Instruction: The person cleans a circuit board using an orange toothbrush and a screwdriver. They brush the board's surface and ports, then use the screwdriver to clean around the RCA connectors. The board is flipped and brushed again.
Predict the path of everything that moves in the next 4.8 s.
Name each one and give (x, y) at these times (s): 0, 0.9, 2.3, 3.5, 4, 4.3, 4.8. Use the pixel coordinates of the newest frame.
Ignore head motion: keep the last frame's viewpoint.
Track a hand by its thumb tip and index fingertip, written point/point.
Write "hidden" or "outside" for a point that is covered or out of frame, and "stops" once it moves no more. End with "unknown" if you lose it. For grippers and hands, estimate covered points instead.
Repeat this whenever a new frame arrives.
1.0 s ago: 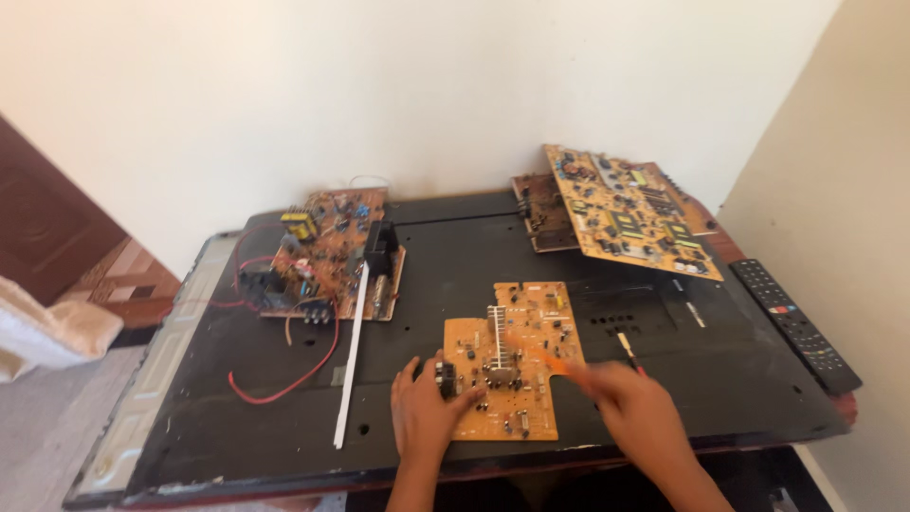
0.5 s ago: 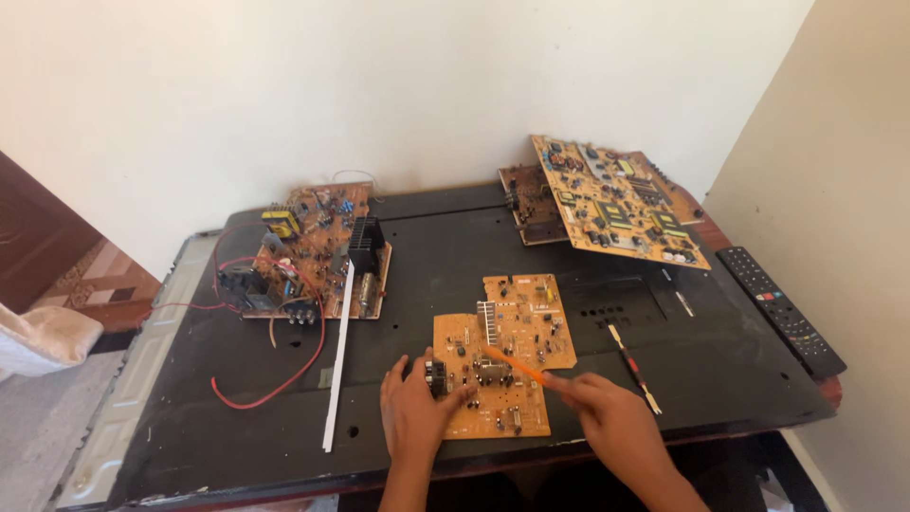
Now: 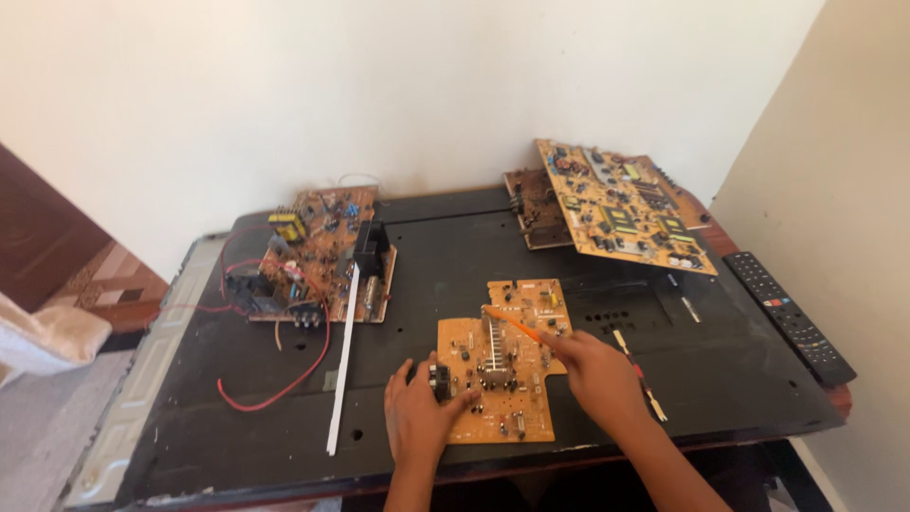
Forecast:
orange toothbrush: (523, 329) (534, 377) (527, 393) (556, 379) (585, 393) (583, 395) (596, 380)
right hand: (564, 356)/(542, 332) (582, 412)/(553, 378) (559, 449)/(542, 404) (598, 415)/(572, 381) (626, 428)/(607, 402) (629, 431)/(610, 399) (645, 426)/(627, 399)

